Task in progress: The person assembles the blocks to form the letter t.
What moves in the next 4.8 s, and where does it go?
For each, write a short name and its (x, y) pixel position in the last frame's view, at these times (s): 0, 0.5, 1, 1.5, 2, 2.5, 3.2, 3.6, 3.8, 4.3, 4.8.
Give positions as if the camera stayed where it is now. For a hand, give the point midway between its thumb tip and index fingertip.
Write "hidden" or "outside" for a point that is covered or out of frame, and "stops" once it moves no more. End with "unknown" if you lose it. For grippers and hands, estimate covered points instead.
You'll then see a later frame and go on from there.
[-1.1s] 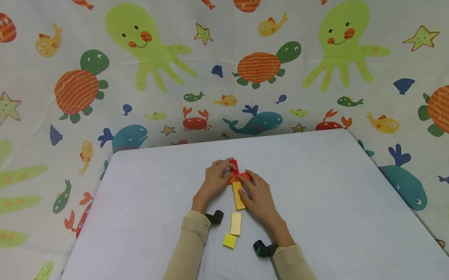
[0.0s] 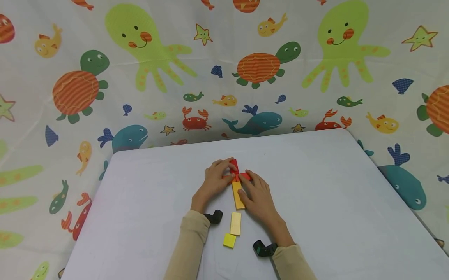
left hand: (232, 174) (233, 177) (233, 178) (235, 176) (235, 176) (232, 175) (233, 171) (231, 169) (231, 169) (231, 169) (223, 162)

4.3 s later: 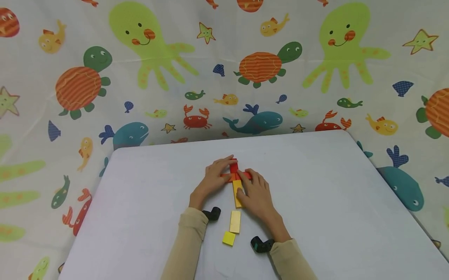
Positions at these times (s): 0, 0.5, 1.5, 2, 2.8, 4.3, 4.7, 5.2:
pale wooden rectangular block: (235, 222) (235, 222) (235, 222) (235, 222) (236, 221) (238, 223) (242, 229) (248, 235)
left hand: (230, 168) (223, 161) (226, 199) (230, 217) (229, 223) (230, 224) (232, 227) (235, 232)

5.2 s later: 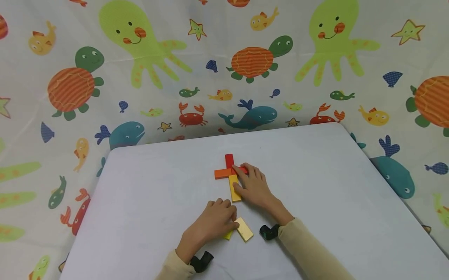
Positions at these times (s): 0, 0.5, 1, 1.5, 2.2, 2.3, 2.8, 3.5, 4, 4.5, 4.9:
small yellow square block: (228, 235) (227, 232) (225, 224) (230, 213) (240, 208) stops
left hand: (231, 226) (226, 232) (224, 228) (229, 214) (237, 213) (239, 213) (242, 212) (241, 211) (227, 195) (223, 178) (226, 178)

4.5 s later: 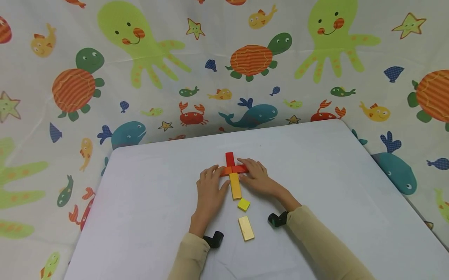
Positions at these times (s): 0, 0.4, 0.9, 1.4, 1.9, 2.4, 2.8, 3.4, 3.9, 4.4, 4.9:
right hand: (233, 169) (234, 170) (233, 171) (232, 171) (232, 171) (231, 172) (232, 172) (232, 173) (232, 173) (241, 172) (246, 182)

